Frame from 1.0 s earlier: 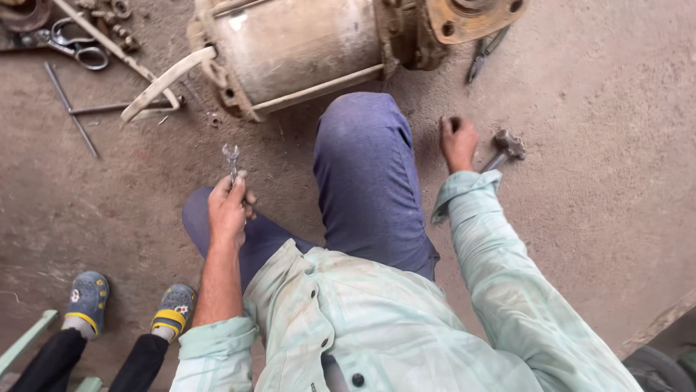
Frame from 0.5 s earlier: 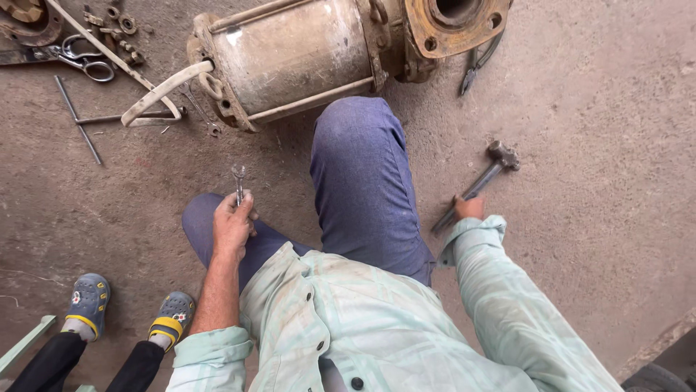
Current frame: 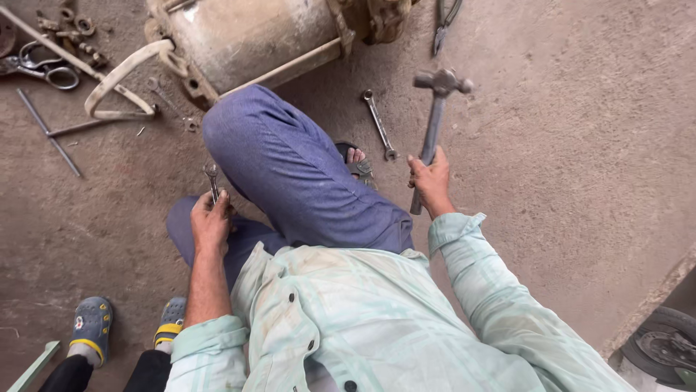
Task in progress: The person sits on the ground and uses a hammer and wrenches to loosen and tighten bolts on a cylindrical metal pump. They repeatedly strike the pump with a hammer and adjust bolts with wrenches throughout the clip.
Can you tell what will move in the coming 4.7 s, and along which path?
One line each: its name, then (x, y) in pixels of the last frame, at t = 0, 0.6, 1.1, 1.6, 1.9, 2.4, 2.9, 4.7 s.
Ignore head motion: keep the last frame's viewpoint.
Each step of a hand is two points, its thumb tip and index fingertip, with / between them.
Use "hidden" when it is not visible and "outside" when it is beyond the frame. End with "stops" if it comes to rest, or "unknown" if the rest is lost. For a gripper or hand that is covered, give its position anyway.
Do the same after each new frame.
steel ball-peen hammer: (432, 131) (407, 96) (417, 101) (418, 101) (385, 100) (409, 136) (470, 148) hidden
small open-end steel wrench: (215, 193) (218, 193) (217, 194) (217, 193) (219, 197) hidden hidden (192, 169)
left hand: (227, 192)/(228, 193) (227, 200)/(230, 197) (229, 199)/(233, 195) (229, 198)/(232, 193) (226, 201)/(230, 198) (222, 204)/(227, 204) (221, 202)/(226, 203) (196, 171)/(202, 169)
right hand: (409, 153)/(419, 153) (393, 122)/(404, 126) (404, 122)/(417, 123) (404, 123)/(420, 126) (383, 123)/(397, 121) (381, 131)/(387, 137) (432, 130)/(433, 136) outside

